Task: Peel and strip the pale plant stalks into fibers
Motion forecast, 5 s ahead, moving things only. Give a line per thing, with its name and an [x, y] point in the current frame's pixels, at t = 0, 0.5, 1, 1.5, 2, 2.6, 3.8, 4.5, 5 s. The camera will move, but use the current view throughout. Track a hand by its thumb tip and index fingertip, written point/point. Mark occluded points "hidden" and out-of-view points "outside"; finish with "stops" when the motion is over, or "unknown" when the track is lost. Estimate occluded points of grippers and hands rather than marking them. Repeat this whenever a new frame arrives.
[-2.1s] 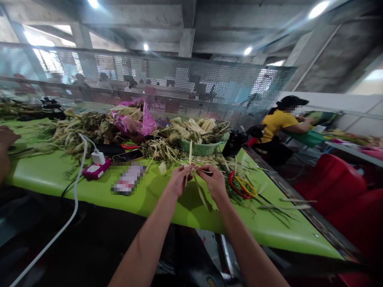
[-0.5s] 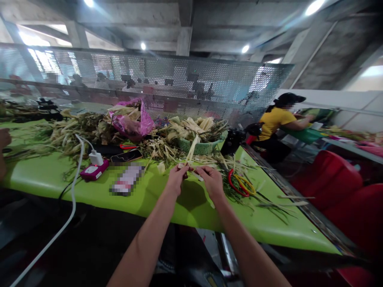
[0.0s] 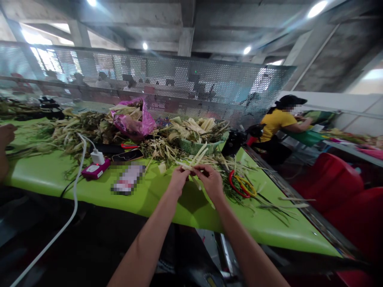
left hand: [193, 171]/[192, 170] [199, 170]/[198, 173] [197, 171]/[195, 175] [196, 171]/[196, 171] [196, 173]/[198, 171] [199, 174]/[200, 172] [198, 180]/[197, 181] [201, 181]/[201, 177] [204, 180]/[198, 179]
right hand: [195, 170]/[195, 168] [198, 169]/[199, 171] [206, 165]/[203, 162] [202, 166]/[200, 163] [199, 170]/[198, 170] [201, 168]/[201, 168] [200, 170]/[200, 172] [200, 171]/[194, 169] [199, 173]/[195, 167]

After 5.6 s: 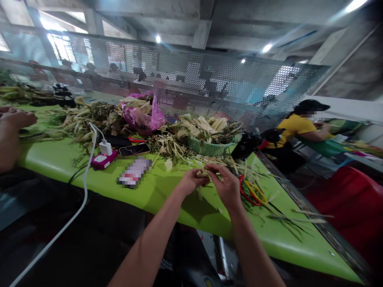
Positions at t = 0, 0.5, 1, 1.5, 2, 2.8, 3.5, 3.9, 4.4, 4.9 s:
pale plant stalk with split fiber strips: [202, 174] [198, 168] [196, 165] [198, 165] [193, 167] [198, 166] [204, 170] [204, 173] [205, 174] [204, 178]
left hand: [214, 181]/[207, 177] [207, 171]/[203, 174] [196, 163]/[194, 166] [199, 164]/[196, 167] [192, 159]/[192, 165] [198, 162]/[197, 168] [207, 170]/[205, 176] [211, 175]/[209, 179] [213, 176]/[213, 179] [208, 168]/[214, 180]
right hand: [210, 172]/[207, 167] [206, 172]/[204, 161] [195, 177]/[192, 172] [195, 174]/[195, 174] [197, 188]/[196, 189] [205, 175]/[205, 174] [209, 165]/[209, 168] [208, 166]/[210, 168] [204, 163]/[204, 164] [215, 154]/[214, 152]

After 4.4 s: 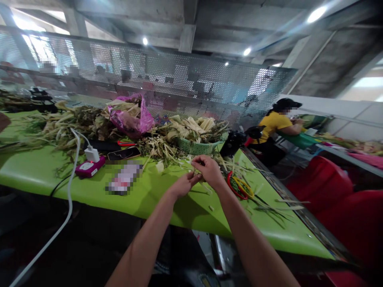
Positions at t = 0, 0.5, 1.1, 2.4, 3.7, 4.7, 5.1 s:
pale plant stalk with split fiber strips: [195, 174] [195, 178] [194, 170] [185, 168] [181, 167] [194, 172] [196, 172]
left hand: [202, 175]/[203, 178] [198, 168]/[203, 179] [195, 167]/[195, 171] [186, 161]/[188, 167] [183, 161]/[182, 160] [197, 169]/[194, 172] [198, 171]/[194, 174]
right hand: [193, 163]/[194, 164] [203, 154]/[203, 151] [198, 164]/[200, 167] [204, 167]/[205, 166] [187, 177]/[190, 181] [200, 169]/[200, 169] [202, 167]/[202, 170]

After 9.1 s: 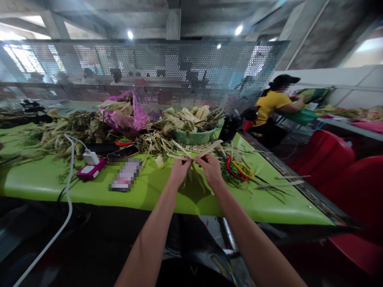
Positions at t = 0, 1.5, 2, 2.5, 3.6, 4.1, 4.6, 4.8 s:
pale plant stalk with split fiber strips: [193, 159] [191, 158] [186, 158] [184, 160] [192, 160] [185, 159] [185, 160] [188, 159]
left hand: [193, 160]/[191, 162] [190, 159]/[189, 162] [192, 163]/[190, 163] [192, 158]/[190, 160] [193, 159]/[191, 163] [185, 158]/[184, 161] [186, 161]/[185, 161] [187, 158]/[186, 159]
right hand: [195, 158]/[196, 159] [196, 156]/[199, 161] [188, 162]/[186, 163] [190, 161]/[187, 159] [197, 156]/[197, 158] [191, 161]/[191, 156] [191, 163]/[190, 162] [194, 160]/[195, 159]

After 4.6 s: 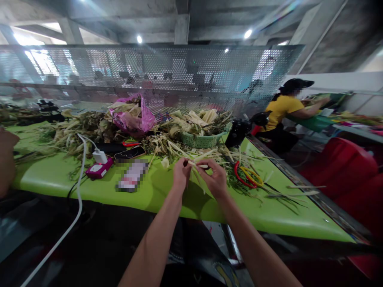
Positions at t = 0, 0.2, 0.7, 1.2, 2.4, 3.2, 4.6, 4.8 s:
pale plant stalk with split fiber strips: [191, 163] [195, 163] [198, 162] [198, 162] [198, 162] [197, 161] [200, 161] [203, 161]
left hand: [193, 165]/[191, 165] [194, 162]/[193, 162] [198, 165]/[196, 162] [198, 165]/[198, 158] [201, 164]/[200, 161] [196, 160]/[193, 161] [203, 164]/[204, 168] unknown
right hand: [198, 167]/[197, 166] [202, 164]/[202, 163] [203, 164]/[205, 163] [203, 165]/[204, 164] [201, 163]/[202, 164] [202, 162]/[201, 162] [205, 163]/[203, 161] [205, 162]/[204, 161]

